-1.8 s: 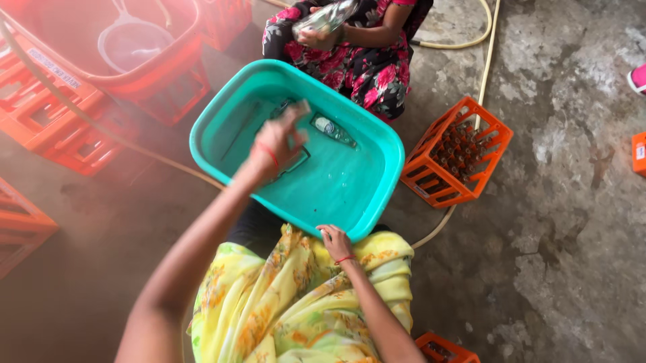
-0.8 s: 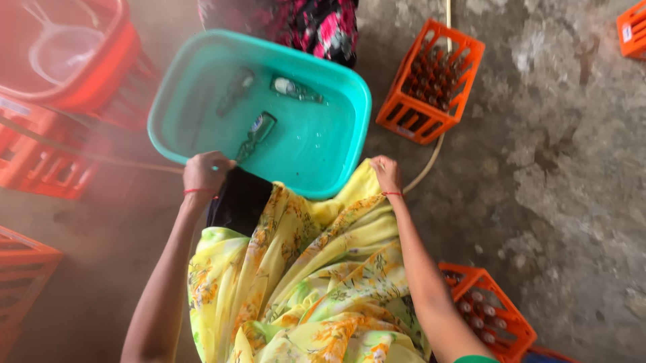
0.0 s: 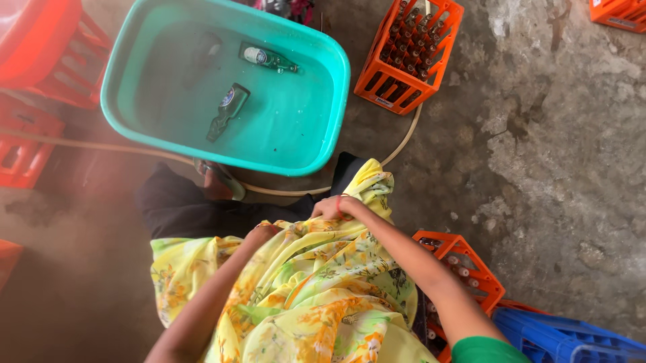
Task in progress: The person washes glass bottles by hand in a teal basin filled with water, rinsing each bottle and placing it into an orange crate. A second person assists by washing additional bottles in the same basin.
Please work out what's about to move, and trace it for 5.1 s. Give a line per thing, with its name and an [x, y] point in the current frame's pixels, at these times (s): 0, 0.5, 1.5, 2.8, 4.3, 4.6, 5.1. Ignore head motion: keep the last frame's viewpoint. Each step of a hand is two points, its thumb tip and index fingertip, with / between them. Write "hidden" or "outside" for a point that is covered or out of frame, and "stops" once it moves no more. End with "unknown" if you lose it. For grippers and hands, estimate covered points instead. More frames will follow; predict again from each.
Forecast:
green-tinted glass soda bottle: [228, 111] [228, 111] [228, 111] [228, 111] [267, 144] [277, 131] [282, 154]
left hand: [272, 236]/[275, 231] [283, 229]/[283, 225] [290, 238]/[290, 231] [292, 213]/[288, 208] [241, 96]/[247, 107] [273, 101]/[274, 104] [273, 134]/[267, 139]
right hand: [319, 226]/[311, 222] [301, 221]/[299, 212] [297, 223]/[291, 216] [308, 145]/[311, 118] [264, 159]/[272, 144] [285, 122]/[272, 144] [281, 163]/[287, 147]

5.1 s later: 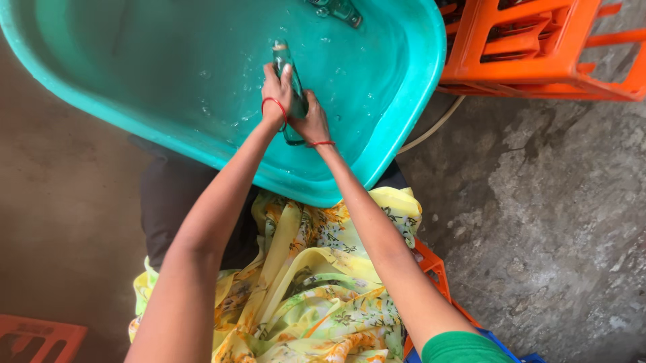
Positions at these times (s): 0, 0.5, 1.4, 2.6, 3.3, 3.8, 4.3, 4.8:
green-tinted glass soda bottle: [289, 94] [294, 106] [301, 112] [282, 50] [304, 58] [329, 48] [326, 107] [329, 115]
left hand: [288, 66]/[276, 64] [282, 98]/[271, 85] [266, 84]/[251, 64] [226, 56]/[201, 9] [243, 76]/[212, 28] [258, 78]/[225, 26] [264, 92]/[244, 55] [271, 30]/[263, 41]
right hand: [285, 110]/[299, 89] [282, 122]/[301, 98] [289, 127]/[305, 95] [259, 84]/[282, 29] [275, 90]/[300, 27] [301, 80]/[340, 14] [339, 98]/[304, 70] [345, 114]/[303, 92]

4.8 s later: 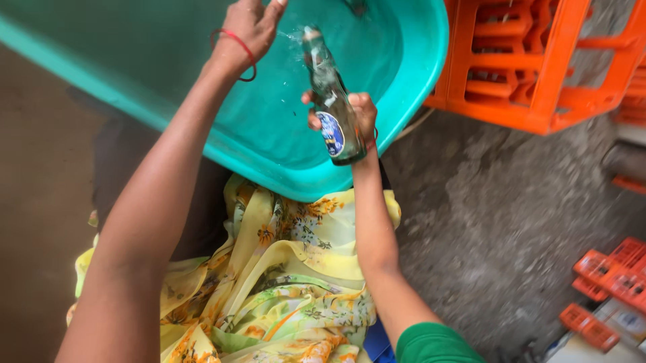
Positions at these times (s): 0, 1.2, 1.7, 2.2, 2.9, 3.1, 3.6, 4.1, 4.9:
green-tinted glass soda bottle: [332, 98] [331, 86] [327, 93] [273, 99] [275, 93] [275, 93] [276, 94] [277, 94] [285, 93]
left hand: outside/[268, 9] [303, 27]/[313, 65] [264, 30]/[303, 46] [246, 46]/[257, 43] [240, 33]/[255, 35] [235, 33]/[255, 39] [234, 35]/[256, 44] [231, 34]/[254, 44] [261, 51]/[277, 66]
right hand: [354, 98]/[310, 70] [318, 125]/[344, 65] [335, 127]/[369, 103] [267, 145]/[298, 105] [269, 145]/[296, 99] [273, 147]/[297, 99] [277, 149]/[297, 100] [277, 150]/[296, 99] [273, 132]/[300, 94]

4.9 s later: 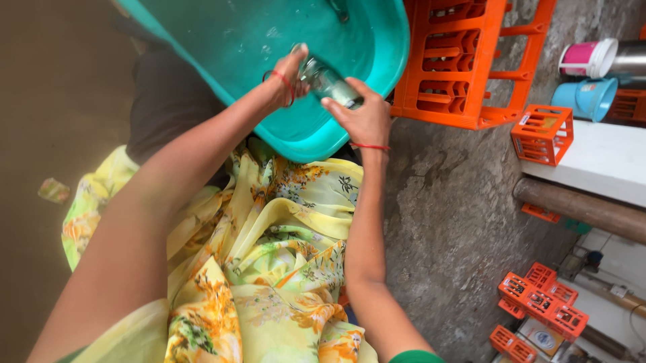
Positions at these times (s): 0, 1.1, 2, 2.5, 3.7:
green-tinted glass soda bottle: [327, 82] [344, 83] [334, 95] [337, 99] [584, 174]
left hand: [308, 44]/[312, 61] [349, 89]/[334, 69] [341, 96]/[323, 76] [352, 106]/[324, 74] [392, 130]/[431, 92]
right hand: [325, 107]/[351, 81] [406, 140]/[426, 122] [413, 121]/[427, 103] [388, 114]/[400, 96] [592, 182]/[605, 196]

